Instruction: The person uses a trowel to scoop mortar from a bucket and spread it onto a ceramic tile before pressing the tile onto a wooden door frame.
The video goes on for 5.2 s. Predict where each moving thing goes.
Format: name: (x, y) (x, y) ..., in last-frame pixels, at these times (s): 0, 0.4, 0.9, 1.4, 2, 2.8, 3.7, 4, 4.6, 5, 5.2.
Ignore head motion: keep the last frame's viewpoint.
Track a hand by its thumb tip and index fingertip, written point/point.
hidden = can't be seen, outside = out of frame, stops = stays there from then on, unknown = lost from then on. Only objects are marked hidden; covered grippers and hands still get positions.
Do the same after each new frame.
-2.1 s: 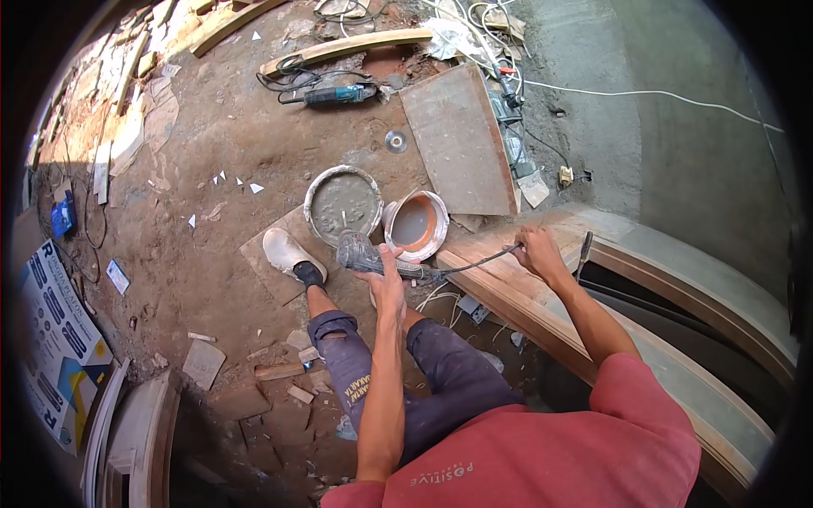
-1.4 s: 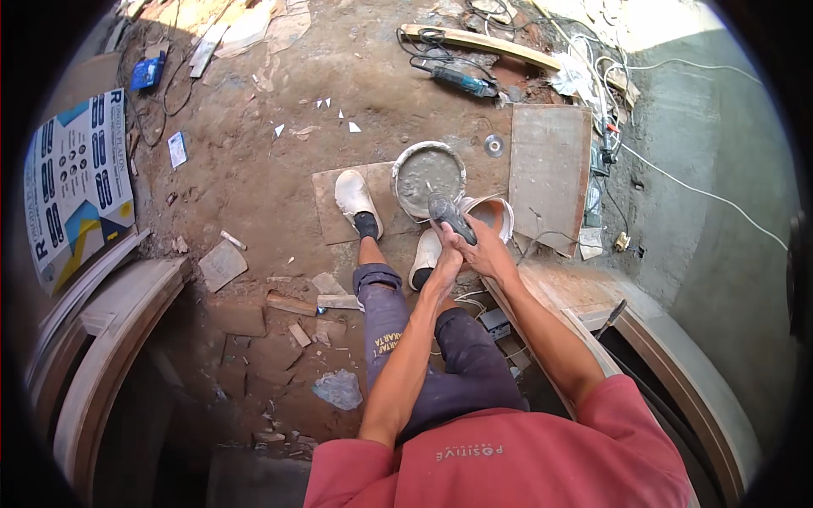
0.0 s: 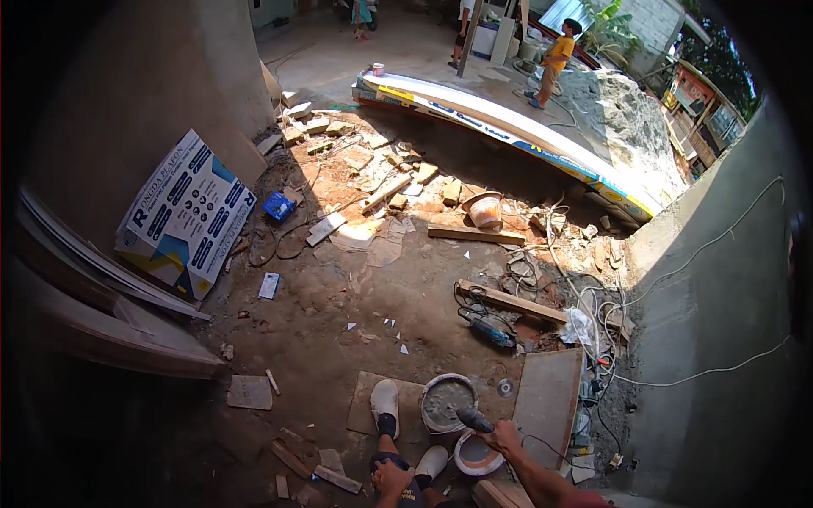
right hand: (473, 433)/(494, 430) (474, 431)/(489, 427) (473, 437)/(486, 433) (478, 440)/(489, 431) (484, 440)/(490, 428) (491, 430)/(503, 423) stops

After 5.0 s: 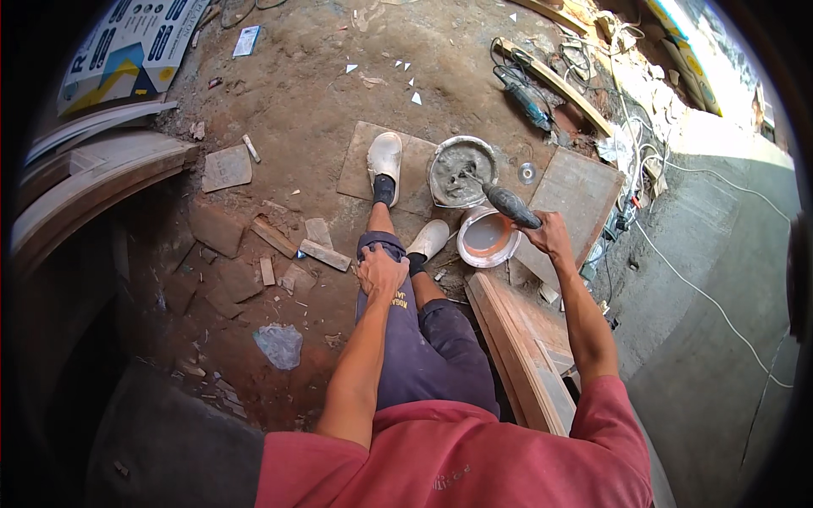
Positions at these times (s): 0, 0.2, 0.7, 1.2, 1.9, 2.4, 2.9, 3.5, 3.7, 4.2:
corded electric drill with mixing paddle: (509, 204) (511, 203) (526, 226) (510, 206) (494, 184) (502, 193) (513, 195) (496, 198) (529, 232) (485, 215)
left hand: (402, 255)/(376, 243) (402, 255)/(376, 243) (403, 253)/(377, 240) (403, 248)/(376, 238) (403, 240)/(375, 229) stops
right hand: (514, 222)/(529, 217) (516, 219)/(530, 214) (532, 251)/(544, 246) (515, 229)/(528, 227) (495, 200)/(512, 205) (506, 212)/(521, 217) (514, 212)/(528, 220) (500, 216)/(513, 223) (526, 252)/(537, 261) (485, 235)/(498, 236)

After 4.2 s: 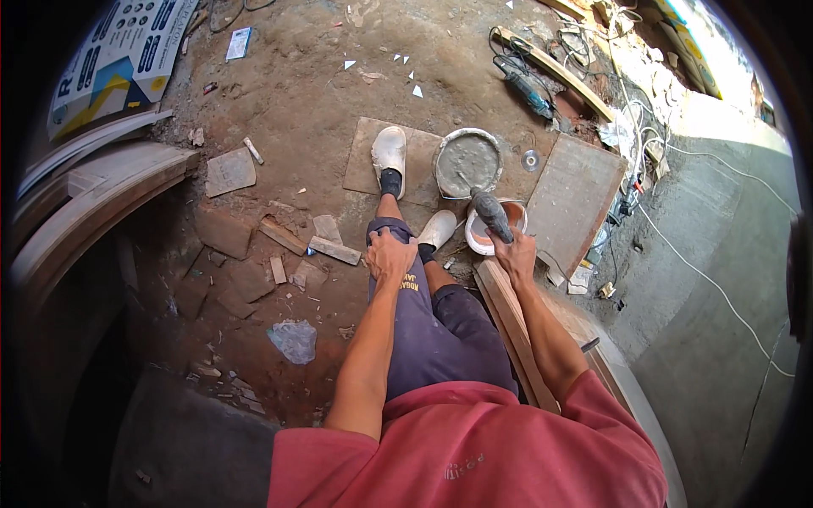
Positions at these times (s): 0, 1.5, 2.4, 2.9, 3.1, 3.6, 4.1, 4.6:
corded electric drill with mixing paddle: (490, 212) (502, 198) (509, 193) (508, 197) (509, 197) (510, 204) (512, 198) (514, 197)
right hand: (491, 232)/(504, 232) (508, 220)/(518, 218) (507, 207)/(523, 212) (511, 213)/(527, 213) (513, 213)/(526, 211) (513, 221)/(526, 216) (518, 216)/(534, 213) (522, 215)/(530, 209)

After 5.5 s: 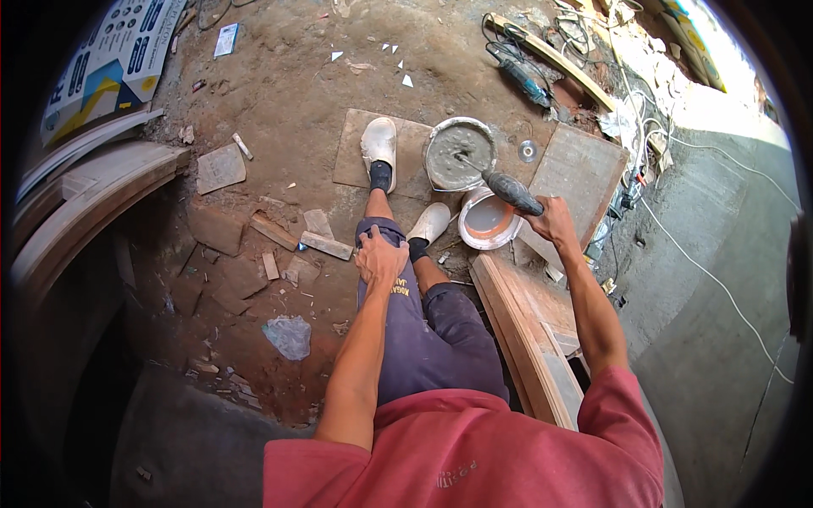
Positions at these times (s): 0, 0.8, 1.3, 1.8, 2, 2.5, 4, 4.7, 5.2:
corded electric drill with mixing paddle: (511, 192) (512, 193) (507, 189) (508, 184) (506, 182) (507, 183) (500, 204) (493, 203) (495, 197)
right hand: (516, 208)/(529, 205) (515, 208)/(528, 204) (515, 208)/(527, 204) (511, 200)/(525, 197) (511, 198)/(524, 194) (511, 198)/(525, 196) (501, 221)/(513, 223) (493, 220)/(508, 219) (493, 213)/(506, 209)

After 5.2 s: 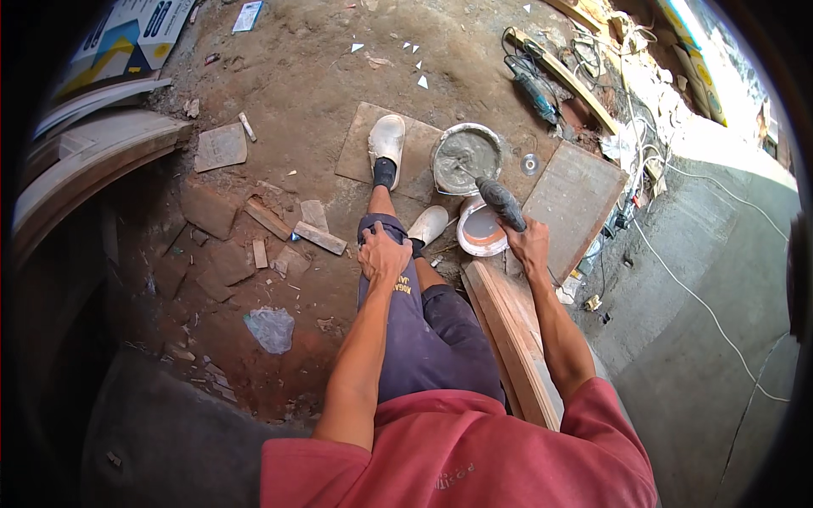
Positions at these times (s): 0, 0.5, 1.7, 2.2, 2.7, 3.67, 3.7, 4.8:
corded electric drill with mixing paddle: (500, 202) (498, 206) (502, 195) (505, 197) (510, 206) (527, 194) (526, 189) (550, 215)
right hand: (497, 217)/(510, 215) (496, 219)/(511, 221) (504, 212)/(514, 209) (505, 213)/(516, 214) (510, 224)/(520, 224) (528, 216)/(537, 219) (525, 209)/(535, 213) (547, 231)/(557, 235)

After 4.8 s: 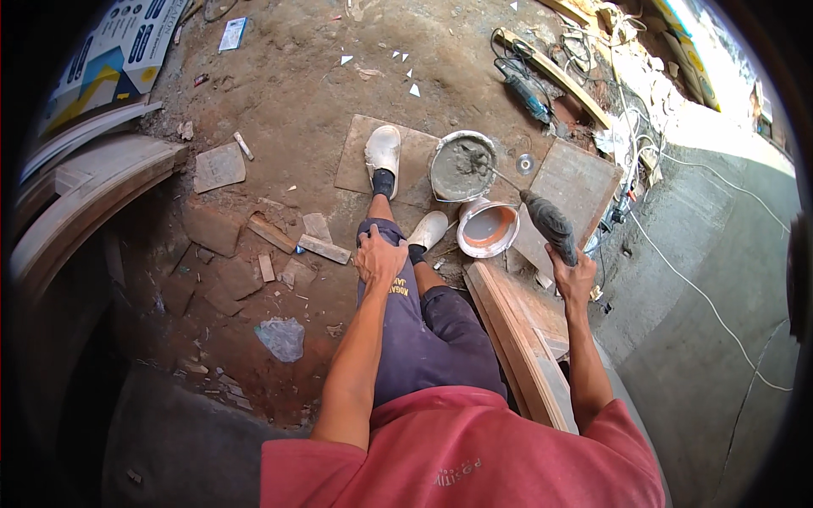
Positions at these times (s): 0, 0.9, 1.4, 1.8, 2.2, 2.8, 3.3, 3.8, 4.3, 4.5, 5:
corded electric drill with mixing paddle: (550, 224) (525, 204) (510, 192) (538, 215) (539, 219) (529, 223) (534, 223) (523, 221) (514, 198) (520, 209) (536, 226)
right hand: (547, 239)/(557, 242) (528, 224)/(539, 221) (515, 213)/(525, 212) (538, 233)/(546, 234) (540, 241)/(550, 241) (529, 243)/(538, 241) (533, 243)/(540, 245) (523, 239)/(531, 238) (516, 220)/(523, 217) (529, 227)/(535, 223) (546, 243)/(549, 244)

